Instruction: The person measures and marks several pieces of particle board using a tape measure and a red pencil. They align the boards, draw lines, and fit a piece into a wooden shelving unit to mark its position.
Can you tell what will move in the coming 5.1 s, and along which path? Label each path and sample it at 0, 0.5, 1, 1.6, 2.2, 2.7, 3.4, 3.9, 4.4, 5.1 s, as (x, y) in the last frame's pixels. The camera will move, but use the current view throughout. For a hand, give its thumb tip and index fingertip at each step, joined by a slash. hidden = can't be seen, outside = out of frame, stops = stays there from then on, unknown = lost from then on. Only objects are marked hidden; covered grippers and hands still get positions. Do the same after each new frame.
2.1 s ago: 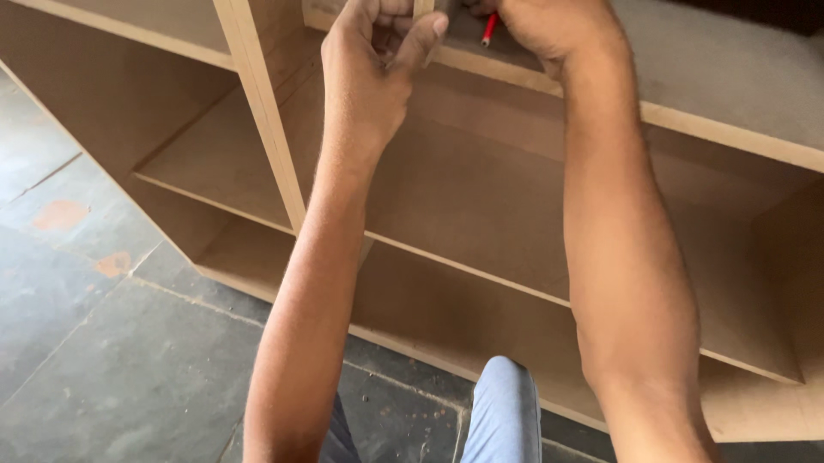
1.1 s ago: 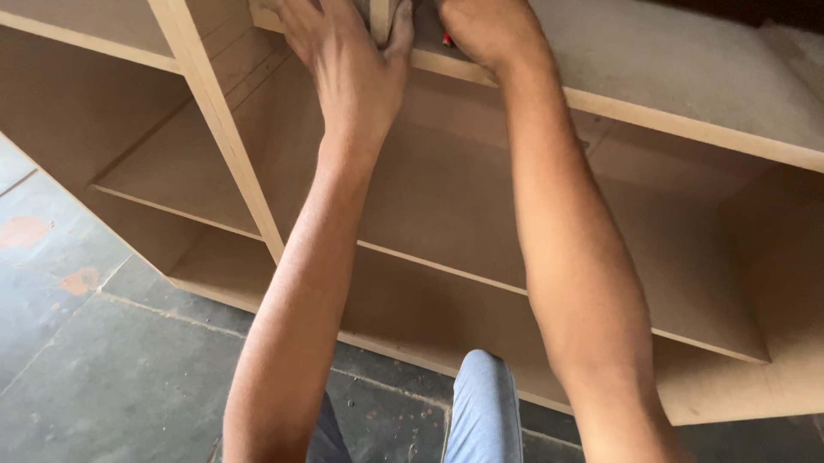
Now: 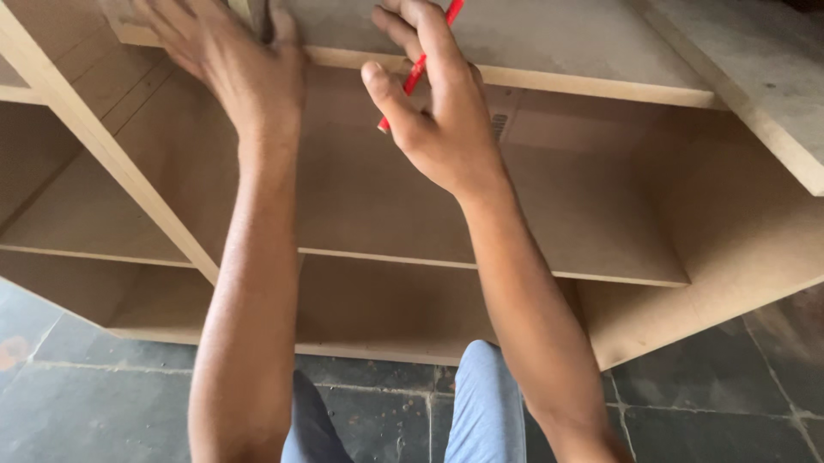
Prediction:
red pencil: (422, 62) (452, 99) (782, 314) outside outside outside outside outside outside outside
short particle board panel: (255, 13) outside hidden hidden hidden hidden hidden hidden hidden hidden
short particle board panel: (747, 77) (747, 77) (747, 77) outside outside outside hidden hidden (776, 104) (713, 58)
left hand: (283, 23)/outside (282, 35)/outside (543, 172)/(562, 149) outside outside outside unknown
right hand: (374, 79)/(399, 8) (386, 127)/(412, 46) (689, 281)/(714, 259) outside outside outside outside outside/(820, 270) outside outside

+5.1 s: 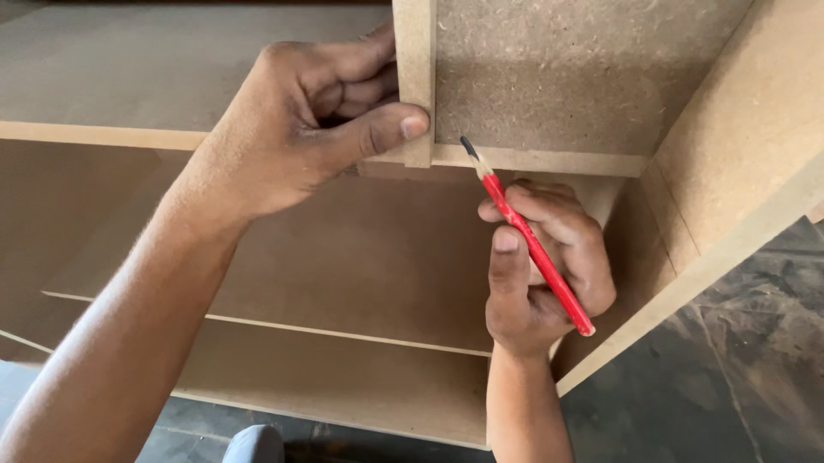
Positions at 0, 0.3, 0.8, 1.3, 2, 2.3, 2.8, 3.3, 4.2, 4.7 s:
red pencil: (528, 237) (523, 244) (511, 220) (516, 229) (514, 212) (507, 177) outside (540, 121) (580, 12) (541, 104)
short particle board panel: (413, 71) (414, 72) (412, 88) (417, 88) (414, 50) (408, 17) (426, 20) (423, 84) (417, 38) (424, 88)
left hand: (409, 124)/(422, 42) (416, 122)/(423, 31) (417, 122)/(431, 40) (416, 117)/(428, 41) (415, 67)/outside (414, 47)/outside (418, 54)/outside (421, 52)/(444, 36) (418, 50)/outside (434, 36)/(431, 49)
right hand: (501, 227)/(517, 202) (500, 216)/(507, 194) (489, 196)/(488, 173) (487, 193)/(477, 167) (497, 189)/(494, 167) (484, 149)/(481, 118) outside (519, 110)/(510, 80) outside (510, 86)/(514, 73)

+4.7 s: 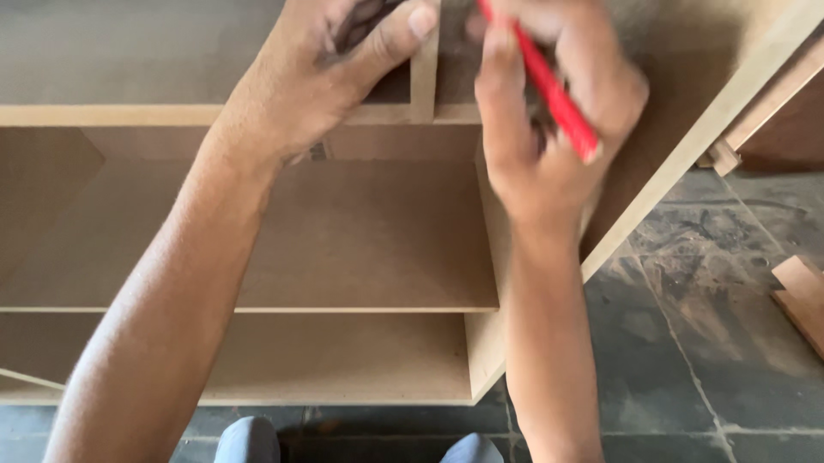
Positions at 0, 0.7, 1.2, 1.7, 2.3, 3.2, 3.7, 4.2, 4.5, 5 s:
red pencil: (534, 67) (401, 364) outside outside outside outside outside outside outside outside
left hand: (438, 9)/(427, 22) (365, 110)/(349, 36) outside outside outside outside outside outside outside outside
right hand: (508, 52)/(510, 41) (382, 341)/(392, 330) outside outside outside outside outside outside outside outside

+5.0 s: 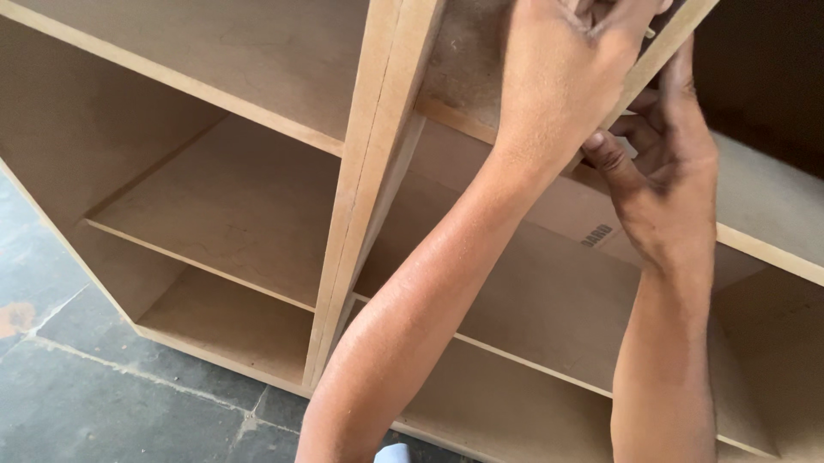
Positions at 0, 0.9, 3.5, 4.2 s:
red pencil: (542, 72) (527, 77) (495, 212) (773, 370)
short particle board panel: (657, 54) (612, 104) (647, 167) (797, 115)
left hand: outside/(646, 28) (586, 79)/(579, 84) (534, 235)/(535, 229) (722, 342)/(734, 321)
right hand: (575, 137)/(672, 31) (578, 137)/(661, 47) (603, 158)/(629, 117) (725, 328)/(739, 345)

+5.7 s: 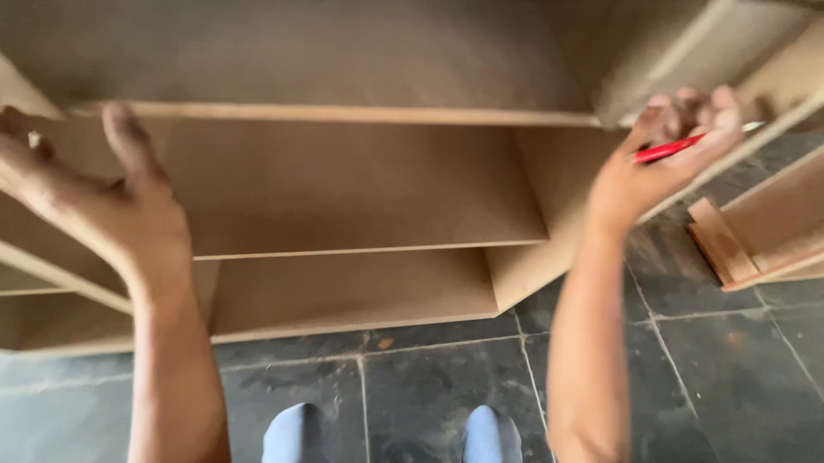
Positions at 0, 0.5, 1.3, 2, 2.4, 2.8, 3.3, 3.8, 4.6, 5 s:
red pencil: (689, 143) (651, 119) outside hidden hidden hidden hidden hidden hidden hidden
short particle board panel: (26, 77) outside hidden hidden hidden hidden hidden hidden hidden hidden
short particle board panel: (644, 51) (616, 120) (519, 369) hidden hidden hidden hidden hidden hidden hidden
left hand: (129, 131)/outside (79, 73)/outside unknown
right hand: (666, 105)/(713, 97) (634, 96)/(664, 71) (651, 405)/(618, 384) unknown

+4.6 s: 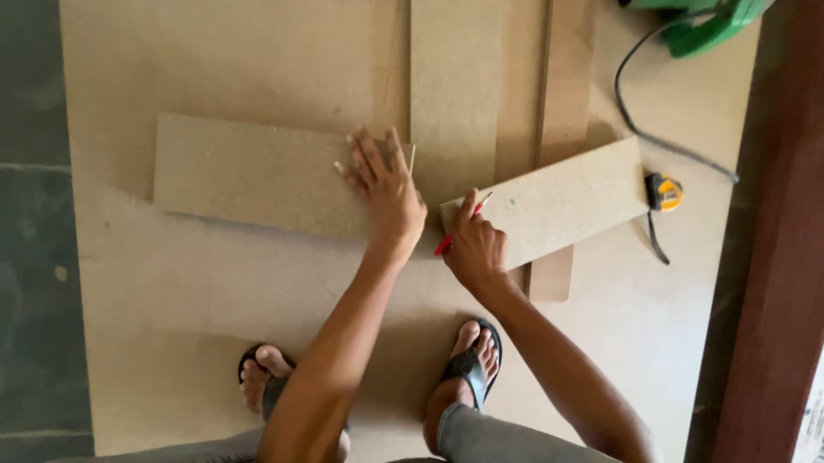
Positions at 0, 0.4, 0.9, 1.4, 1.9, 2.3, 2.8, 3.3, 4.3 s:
red pencil: (463, 224) (475, 234) (487, 116) (415, 132) (446, 163) (532, 204) (573, 208) (586, 247) (465, 200)
short particle board panel: (281, 176) (280, 169) (267, 168) (173, 202) (176, 213) (180, 206) stops
short particle board panel: (551, 206) (555, 222) (563, 220) (563, 220) (563, 220) (560, 225) (565, 238) (605, 282) (611, 293)
long wide particle board plank: (455, 84) (455, 84) (454, 31) (381, 47) (363, 83) (363, 84) (368, 74) (364, 78) (302, 70)
narrow brown board strip: (566, 103) (566, 103) (566, 103) (566, 103) (566, 103) (566, 103) (566, 103) (566, 103) (481, 107)
left hand: (407, 187)/(387, 128) (406, 169)/(391, 124) (384, 156)/(362, 128) (269, 165)/(249, 146) (314, 168)/(287, 141) (438, 207)/(431, 178) (408, 196)/(380, 151) (404, 196)/(379, 153) (342, 185)/(314, 142)
right hand: (450, 243)/(477, 190) (449, 240)/(474, 219) (456, 113)/(491, 79) (380, 129)/(417, 92) (422, 164)/(447, 128) (503, 194)/(546, 166) (530, 211)/(595, 182) (559, 237)/(600, 208) (443, 209)/(461, 171)

